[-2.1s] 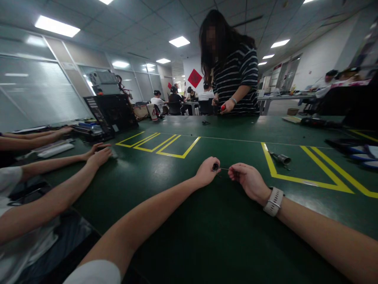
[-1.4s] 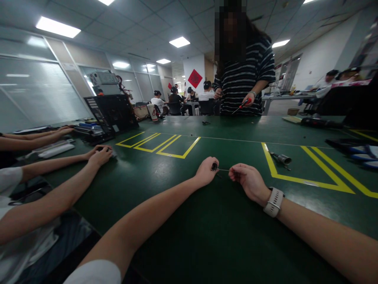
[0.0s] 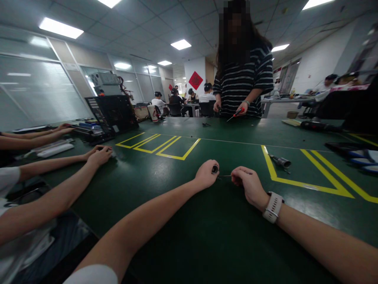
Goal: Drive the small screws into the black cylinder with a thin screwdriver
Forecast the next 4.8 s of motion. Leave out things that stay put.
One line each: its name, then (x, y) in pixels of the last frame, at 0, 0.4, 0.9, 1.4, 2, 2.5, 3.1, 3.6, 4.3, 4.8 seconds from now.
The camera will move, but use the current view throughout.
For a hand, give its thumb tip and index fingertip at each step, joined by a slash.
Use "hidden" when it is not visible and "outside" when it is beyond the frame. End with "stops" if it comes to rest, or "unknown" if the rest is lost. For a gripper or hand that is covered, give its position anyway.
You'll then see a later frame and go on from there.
black cylinder with silver rim: (214, 170) (215, 170) (205, 161) (204, 161) (207, 164) (209, 165) (213, 165) (215, 167) stops
thin screwdriver with purple handle: (234, 176) (238, 171) (220, 182) (225, 193) (235, 178) (233, 180) (235, 178) (229, 177) stops
left hand: (217, 173)/(218, 170) (218, 174)/(219, 171) (213, 159)/(207, 159) (212, 160)/(207, 159) (216, 165)/(211, 163) (217, 168)/(214, 164) (215, 172)/(218, 161) (217, 171)/(220, 163) (215, 169)/(219, 165) (215, 169)/(219, 165)
right hand: (232, 173)/(232, 177) (234, 169)/(233, 172) (216, 191)/(209, 187) (222, 198)/(213, 194) (231, 168)/(232, 179) (225, 174)/(229, 186) (228, 176)/(227, 181) (225, 178)/(222, 177) stops

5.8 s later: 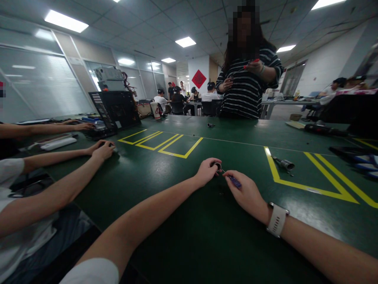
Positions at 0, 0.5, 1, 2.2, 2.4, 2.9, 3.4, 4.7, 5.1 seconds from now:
black cylinder with silver rim: (217, 167) (217, 167) (217, 166) (211, 186) (212, 185) (215, 189) (214, 190) (217, 200) (214, 203)
thin screwdriver with purple handle: (231, 178) (231, 178) (240, 176) (239, 179) (243, 182) (248, 190) (249, 197) (248, 235) (245, 236)
left hand: (218, 167)/(222, 163) (219, 165)/(223, 162) (218, 166)/(218, 160) (214, 188)/(214, 183) (215, 189)/(215, 182) (219, 194)/(217, 184) (219, 195)/(216, 183) (220, 204)/(225, 192) (216, 201)/(225, 192)
right hand: (227, 180)/(222, 177) (227, 181)/(222, 175) (236, 167)/(236, 175) (233, 169)/(237, 179) (237, 173)/(240, 183) (240, 183)/(241, 194) (237, 193)/(243, 205) (233, 230)/(231, 230) (230, 230)/(227, 231)

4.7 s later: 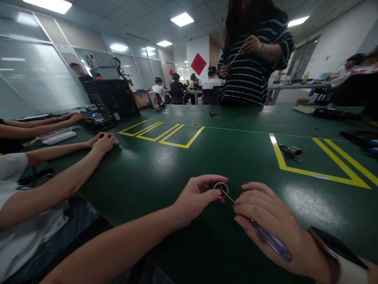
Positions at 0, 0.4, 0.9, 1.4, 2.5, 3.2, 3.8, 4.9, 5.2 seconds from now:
black cylinder with silver rim: (220, 189) (217, 192) (216, 192) (212, 180) (213, 180) (214, 184) (212, 186) (224, 147) (223, 149)
thin screwdriver with purple handle: (255, 225) (252, 226) (250, 228) (253, 180) (270, 197) (242, 217) (238, 217) (245, 149) (244, 155)
left hand: (224, 193)/(229, 181) (219, 190)/(229, 181) (218, 190)/(229, 182) (213, 183)/(218, 171) (215, 185)/(218, 171) (216, 188)/(219, 175) (214, 185)/(217, 178) (231, 152)/(227, 143) (230, 152)/(225, 151)
right hand: (239, 220)/(236, 220) (236, 220)/(232, 221) (235, 220)/(231, 222) (246, 173)/(242, 182) (254, 194)/(250, 200) (237, 216)/(232, 221) (233, 217)/(227, 219) (249, 142)/(242, 147) (244, 152)/(237, 155)

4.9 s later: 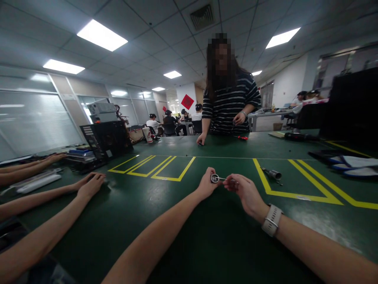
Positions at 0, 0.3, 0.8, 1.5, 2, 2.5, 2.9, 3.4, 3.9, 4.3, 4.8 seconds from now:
thin screwdriver with purple handle: (230, 181) (230, 186) (230, 193) (230, 188) (228, 189) (228, 190) (227, 193) (227, 187) stops
left hand: (222, 182)/(217, 175) (221, 183)/(216, 182) (220, 183)/(217, 184) stops
right hand: (231, 174)/(228, 179) (229, 183)/(225, 187) (224, 191)/(220, 193) (230, 184)/(226, 187) (228, 186)/(225, 189) (227, 187)/(225, 188) (223, 191)/(220, 192) (228, 185)/(225, 187) (228, 186)/(226, 188) (227, 187)/(225, 190) (229, 185)/(227, 187)

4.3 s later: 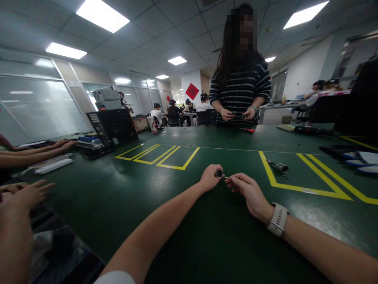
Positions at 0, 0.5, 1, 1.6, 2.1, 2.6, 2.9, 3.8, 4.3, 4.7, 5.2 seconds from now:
thin screwdriver with purple handle: (232, 180) (232, 178) (234, 178) (236, 179) (240, 182) (243, 182) (238, 178) stops
left hand: (224, 175)/(221, 175) (224, 176)/(221, 175) (222, 175)/(220, 175) (219, 175)/(222, 175) (227, 181)/(224, 178) (226, 184)/(225, 177) (223, 179)/(223, 175) (226, 179)/(222, 179) (223, 179)/(223, 180) (223, 179)/(223, 178) (221, 176)/(220, 176)
right hand: (232, 177)/(230, 179) (234, 175)/(231, 177) (234, 175)/(232, 179) (235, 176)/(232, 181) (238, 177)/(237, 182) (247, 171)/(246, 180) (239, 173)/(236, 179) (239, 172)/(236, 177) (235, 174)/(234, 179) (238, 173)/(236, 177) (239, 174)/(238, 179)

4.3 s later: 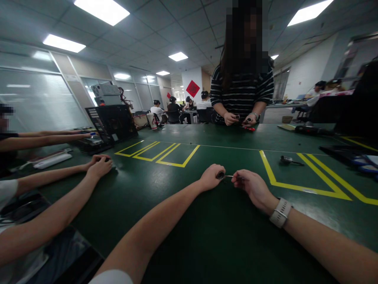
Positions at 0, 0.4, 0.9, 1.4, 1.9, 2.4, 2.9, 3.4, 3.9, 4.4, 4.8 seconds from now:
left hand: (223, 177)/(223, 178) (224, 177)/(223, 176) (222, 174)/(221, 174) (225, 178)/(223, 176) (224, 180)/(224, 178) (222, 175)/(220, 168) (222, 175)/(223, 173) stops
right hand: (236, 172)/(235, 177) (239, 171)/(237, 175) (240, 172)/(239, 177) (238, 174)/(237, 179) (240, 173)/(239, 178) (243, 172)/(244, 177) (239, 171)/(238, 175) (229, 181)/(228, 185) (237, 172)/(237, 175) stops

